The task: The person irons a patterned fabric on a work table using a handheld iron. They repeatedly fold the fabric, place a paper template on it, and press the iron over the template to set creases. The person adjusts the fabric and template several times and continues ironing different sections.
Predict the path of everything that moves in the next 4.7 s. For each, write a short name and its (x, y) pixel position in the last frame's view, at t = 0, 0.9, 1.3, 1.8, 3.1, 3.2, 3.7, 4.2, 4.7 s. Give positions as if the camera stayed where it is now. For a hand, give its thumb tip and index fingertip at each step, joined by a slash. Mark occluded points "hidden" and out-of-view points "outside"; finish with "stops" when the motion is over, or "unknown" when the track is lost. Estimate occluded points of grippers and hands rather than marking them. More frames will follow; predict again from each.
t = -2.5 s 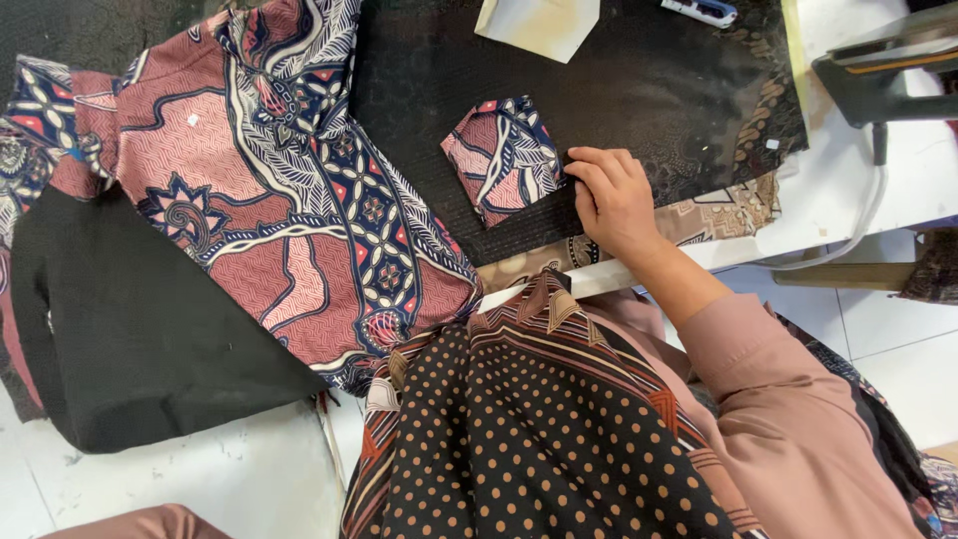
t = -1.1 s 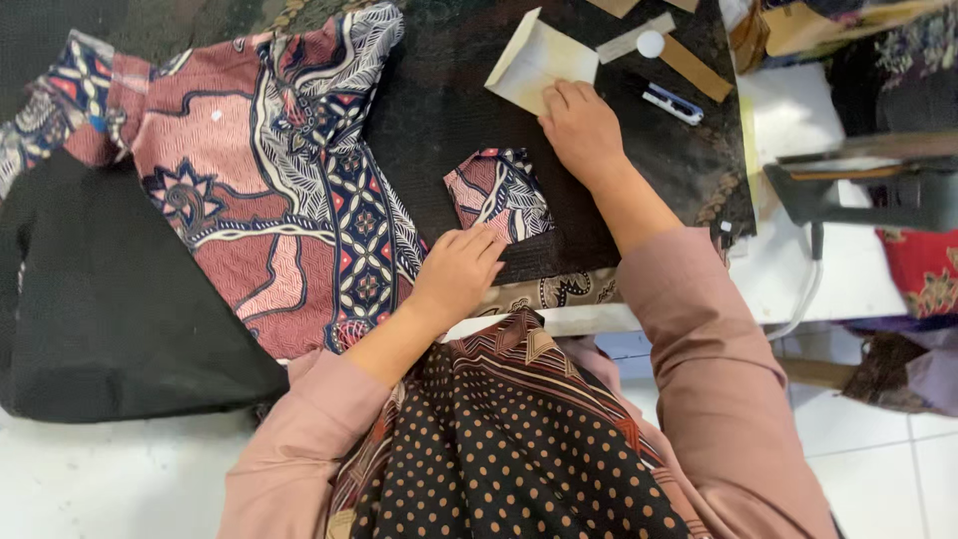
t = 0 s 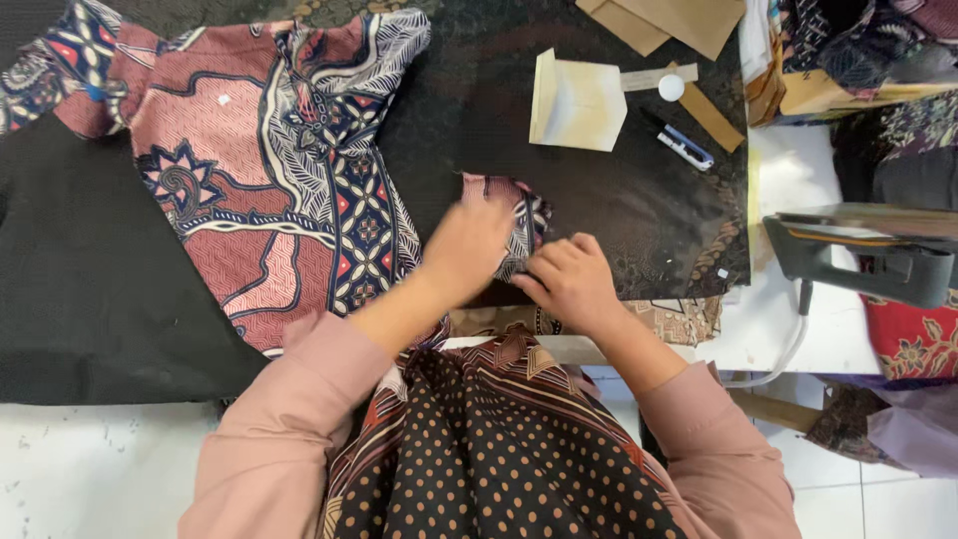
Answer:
small patterned fabric pocket piece: (509, 222) (519, 206) (534, 228) (515, 213) (522, 201) (522, 204) (490, 245) (514, 220) (515, 208)
dark gray handheld iron: (865, 250) (872, 252) (660, 293) (566, 225) (874, 254) (872, 262) (854, 269) stops
left hand: (502, 248)/(500, 209) (552, 218)/(541, 162) (539, 222)/(560, 195) (479, 186)/(493, 141) (521, 233)/(523, 229) (526, 246)/(530, 242) (469, 191)/(481, 177) (536, 257)/(538, 218) (525, 225)/(527, 152)
right hand: (526, 269)/(535, 252) (873, 261)/(930, 268) (675, 293)/(708, 279) (552, 199)/(588, 182) (946, 283)/(937, 268) (943, 303)/(948, 286) (543, 269)/(541, 237) (577, 266)/(593, 240) (612, 170)/(622, 132)

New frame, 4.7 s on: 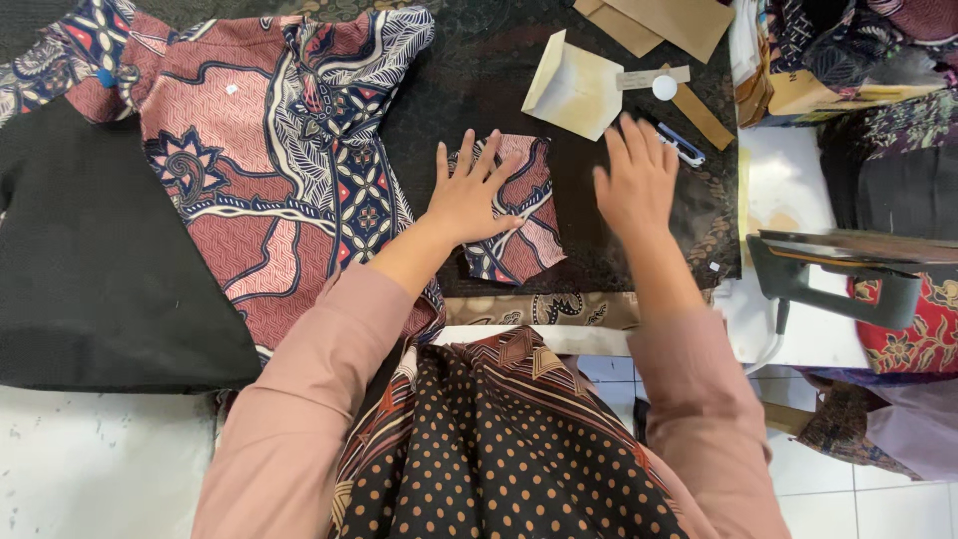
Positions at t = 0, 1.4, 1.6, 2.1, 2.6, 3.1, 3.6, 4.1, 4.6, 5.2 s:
small patterned fabric pocket piece: (509, 210) (527, 249) (521, 261) (339, 310) (318, 255) (314, 263) (312, 259) (308, 241) (302, 226) (303, 224)
left hand: (518, 226)/(519, 155) (512, 208)/(498, 198) (477, 232)/(480, 223) (248, 276)/(238, 272) (255, 212)/(247, 207) (253, 236)/(274, 217) (258, 228)/(271, 213) (252, 199)/(246, 195) (239, 195)/(243, 182) (244, 194)/(211, 167)
right hand: (601, 171)/(609, 135) (560, 202)/(555, 199) (576, 233)/(567, 220) (364, 242)/(361, 231) (326, 187)/(322, 176) (335, 203)/(307, 200) (342, 199)/(316, 194) (343, 184)/(313, 176) (338, 166)/(306, 162) (338, 167)/(307, 159)

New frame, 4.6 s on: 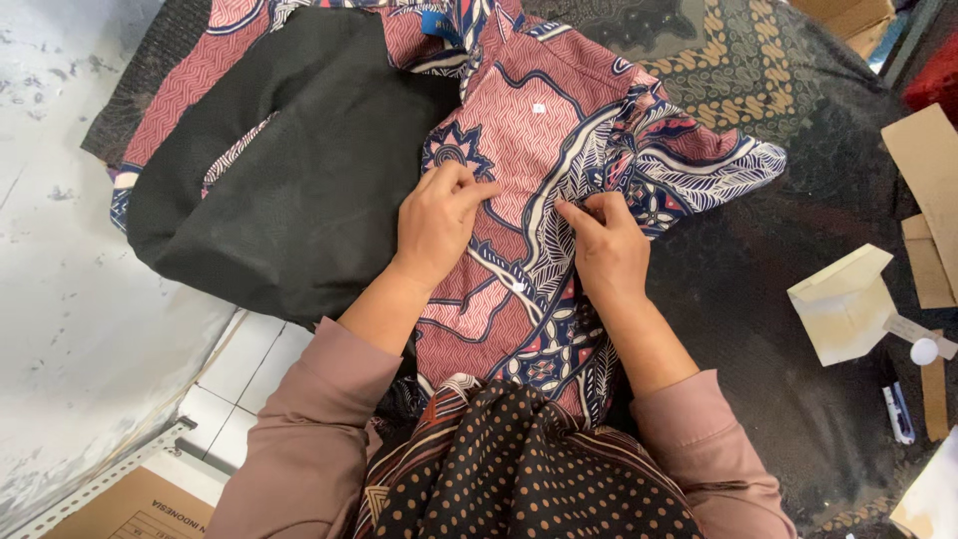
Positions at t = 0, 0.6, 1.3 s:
left hand: (481, 195)/(496, 189) (479, 189)/(475, 150) (481, 184)/(470, 155)

